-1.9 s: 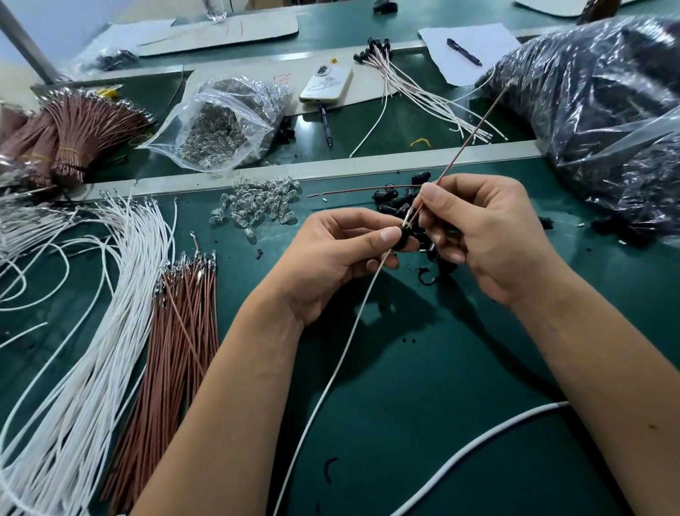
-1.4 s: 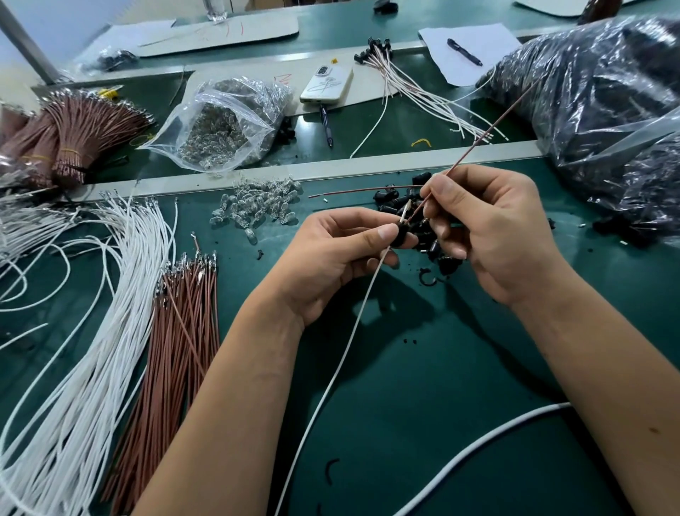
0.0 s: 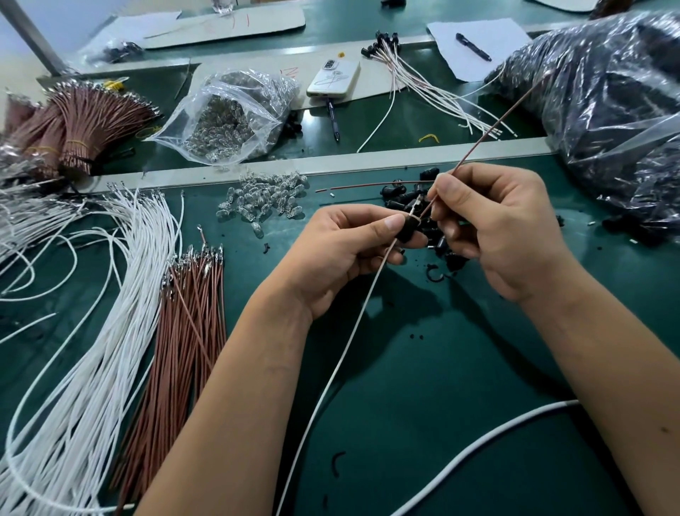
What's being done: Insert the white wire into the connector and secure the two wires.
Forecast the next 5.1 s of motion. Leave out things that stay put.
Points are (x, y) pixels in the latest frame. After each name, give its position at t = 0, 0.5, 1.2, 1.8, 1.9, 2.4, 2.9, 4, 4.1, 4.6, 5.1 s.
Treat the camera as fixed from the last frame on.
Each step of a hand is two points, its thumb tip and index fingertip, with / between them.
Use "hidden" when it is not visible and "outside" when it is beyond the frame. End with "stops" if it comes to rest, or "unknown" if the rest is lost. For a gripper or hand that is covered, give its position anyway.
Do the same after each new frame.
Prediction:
black connector socket: (408, 228) (408, 226) (413, 225) (415, 218) (415, 215) (415, 214) (418, 219) (407, 212) (406, 212) (408, 213) (415, 221)
thin white wire: (339, 365) (340, 363) (340, 362) (336, 359) (334, 358) (338, 358) (357, 363) (321, 350) (321, 351) (322, 352) (343, 361)
thin brown wire: (479, 143) (462, 162) (470, 159) (486, 149) (480, 154) (479, 157) (463, 166) (505, 145) (485, 154) (489, 156) (486, 151)
left hand: (399, 226)/(412, 228) (398, 224)/(412, 223) (410, 240)/(416, 224) (412, 227)/(421, 218) (412, 224)/(421, 216) (413, 225)/(415, 222) (407, 224)/(415, 229) (398, 217)/(405, 220) (396, 216)/(403, 220) (397, 215)/(406, 218) (411, 228)/(417, 226)
right hand: (439, 183)/(436, 204) (430, 193)/(429, 209) (429, 200)/(432, 211) (430, 193)/(432, 206) (431, 191)/(434, 206) (432, 190)/(436, 205) (430, 190)/(434, 206) (438, 183)/(436, 195) (437, 187)/(432, 194) (425, 196)/(427, 204) (446, 173)/(426, 207)

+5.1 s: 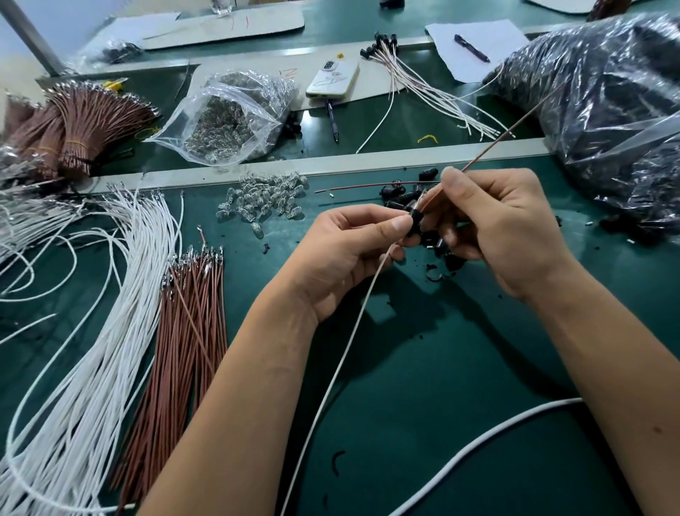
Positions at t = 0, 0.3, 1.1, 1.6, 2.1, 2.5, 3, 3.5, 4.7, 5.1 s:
black connector socket: (413, 221) (416, 226) (386, 196) (368, 184) (379, 189) (392, 206) (386, 214) (388, 219) (397, 214) (398, 209)
thin white wire: (342, 361) (353, 362) (375, 352) (374, 344) (366, 346) (378, 349) (384, 353) stops
thin brown wire: (483, 152) (478, 155) (361, 152) (375, 199) (395, 246) (407, 281) (412, 298) (413, 307) stops
left hand: (409, 229)/(415, 226) (414, 234)/(415, 230) (389, 203)/(387, 198) (369, 189)/(374, 186) (376, 199)/(379, 187) (385, 211)/(390, 193) (383, 203)/(377, 202) (389, 202)/(380, 205) (399, 228)/(384, 204) (397, 226)/(386, 200)
right hand: (444, 173)/(424, 207) (432, 187)/(414, 221) (399, 208)/(403, 229) (395, 252)/(405, 264) (380, 246)/(389, 278) (391, 229)/(387, 251) (386, 248)/(397, 265) (383, 264)/(411, 281) (393, 246)/(397, 258) (393, 248)/(407, 258)

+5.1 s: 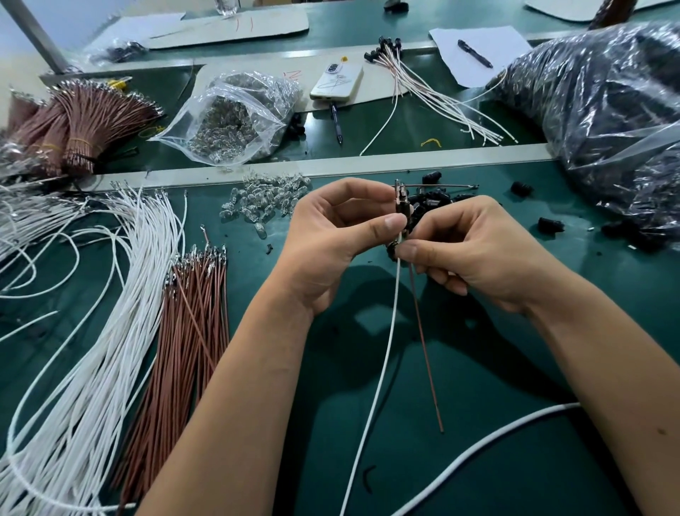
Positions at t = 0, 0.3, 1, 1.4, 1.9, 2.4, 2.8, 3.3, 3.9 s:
black connector socket: (403, 212) (398, 204) (401, 213) (399, 208) (402, 195) (397, 209) (400, 210) (401, 213) (402, 219)
thin white wire: (388, 354) (382, 354) (378, 361) (386, 360) (404, 354) (389, 361) (390, 362) (397, 364) (396, 368)
thin brown wire: (418, 311) (414, 306) (423, 301) (424, 300) (438, 303) (430, 301) (431, 301) (433, 303) (429, 308)
left hand: (401, 228)/(391, 202) (395, 220)/(387, 194) (407, 240)/(392, 203) (413, 236)/(386, 198) (381, 192)/(394, 192) (409, 236)/(401, 207) (411, 237)/(404, 209) (415, 245)/(405, 215) (412, 249)/(394, 226)
right hand: (398, 250)/(410, 261) (395, 252)/(404, 261) (399, 231)/(404, 230) (398, 227)/(405, 234) (404, 230)/(414, 241) (399, 232)/(405, 235) (399, 231)/(404, 227) (402, 234)/(413, 233) (399, 240)/(415, 245)

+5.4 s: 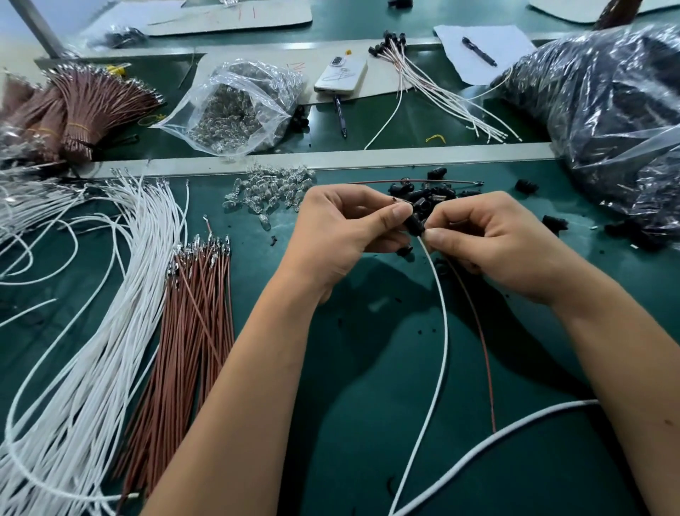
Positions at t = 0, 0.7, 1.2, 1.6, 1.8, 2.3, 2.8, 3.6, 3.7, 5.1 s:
black connector socket: (413, 223) (418, 209) (414, 210) (412, 211) (411, 211) (414, 215) stops
thin white wire: (444, 362) (431, 355) (434, 356) (431, 356) (433, 357) (428, 359) (416, 363) (414, 362) (414, 363) (407, 364)
thin brown wire: (473, 309) (457, 298) (451, 301) (449, 312) (450, 306) (455, 306) (454, 290) (451, 287) (451, 287) (447, 299)
left hand: (405, 213)/(403, 214) (412, 225)/(401, 208) (410, 227)/(399, 208) (411, 223)/(396, 196) (408, 224)/(389, 202) (409, 229)/(390, 208) (415, 227)/(394, 211) (427, 243)/(408, 195) (427, 246)/(412, 209) (426, 238)/(419, 208)
right hand: (424, 233)/(428, 248) (422, 220)/(428, 230) (418, 223)/(421, 233) (416, 234)/(414, 243) (417, 231)/(415, 242) (418, 234)/(419, 240) (420, 227)/(417, 222) (422, 222)/(417, 216) (423, 222)/(416, 216) (418, 228)/(426, 232)

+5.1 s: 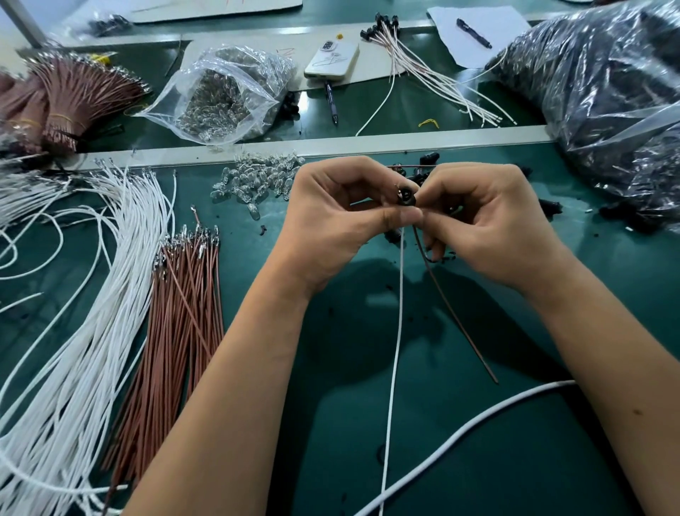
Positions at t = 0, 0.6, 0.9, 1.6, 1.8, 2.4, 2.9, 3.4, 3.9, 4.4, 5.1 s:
black connector socket: (406, 197) (399, 188) (398, 182) (396, 181) (400, 183) (368, 174) (394, 173) (408, 184) (417, 172) (415, 171) (408, 175)
thin white wire: (397, 351) (402, 345) (415, 342) (406, 340) (400, 341) (403, 332) (424, 328) (413, 339) (415, 332) (417, 331) (415, 336)
thin brown wire: (438, 285) (439, 274) (464, 285) (448, 263) (443, 260) (389, 206) (401, 176) hidden hidden hidden hidden
left hand: (416, 223)/(408, 192) (412, 214)/(394, 191) (407, 204)/(393, 193) (404, 208)/(393, 188) (411, 209)/(399, 182) (398, 181)/(362, 187) (406, 197)/(401, 180) (418, 207)/(410, 166) (424, 197)/(420, 136) (422, 197)/(416, 137) (421, 200)/(409, 150)
right hand: (408, 213)/(416, 217) (401, 209)/(408, 216) (404, 202)/(411, 215) (406, 198)/(406, 208) (412, 192)/(409, 198) (393, 207)/(403, 207) (398, 201)/(403, 211) (418, 193)/(406, 188) (425, 178)/(411, 182) (424, 180)/(411, 185) (425, 174)/(420, 177)

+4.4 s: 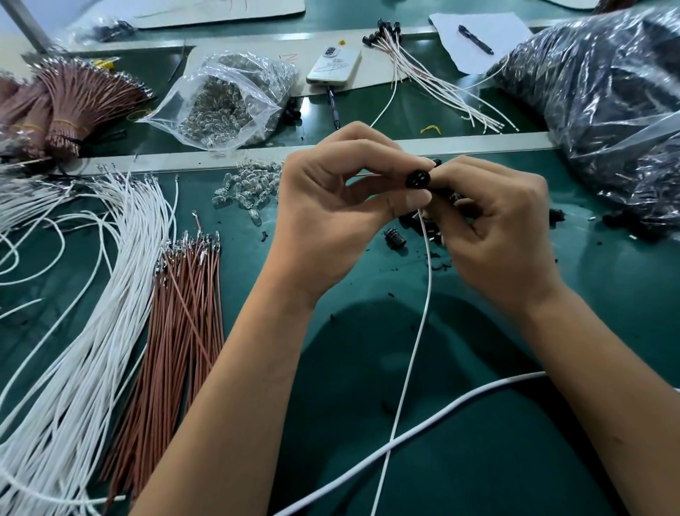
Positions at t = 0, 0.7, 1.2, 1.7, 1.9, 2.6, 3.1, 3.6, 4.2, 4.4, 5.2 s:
black connector socket: (418, 180) (411, 183) (409, 188) (411, 188) (409, 185) (374, 162) (182, 126) (358, 183) (375, 195) (372, 195) (385, 211)
thin white wire: (419, 340) (417, 346) (416, 348) (417, 347) (419, 346) (434, 323) (287, 318) (288, 341) (293, 313) (291, 314) hidden
thin brown wire: hidden hidden hidden hidden hidden (388, 198) (267, 248) (312, 268) (300, 305) (301, 304) hidden
small clear glass bulb: hidden hidden hidden hidden hidden hidden hidden (379, 174) (391, 195) (386, 196) (397, 206)
left hand: (425, 206)/(419, 146) (423, 209)/(412, 158) (423, 213)/(416, 175) (424, 213)/(418, 167) (422, 210)/(413, 175) (384, 184)/(376, 169) (199, 138)/(212, 133) (361, 204)/(358, 180) (379, 216)/(382, 193) (379, 216)/(379, 191) (387, 229)/(386, 208)
right hand: (427, 188)/(413, 193) (428, 182)/(422, 185) (427, 187)/(415, 196) (423, 188)/(416, 202) (419, 192)/(411, 202) (380, 213)/(393, 236) (257, 211)/(255, 213) (384, 161)/(378, 166) (402, 188)/(403, 187) (403, 194)/(397, 191) (404, 211)/(404, 211)

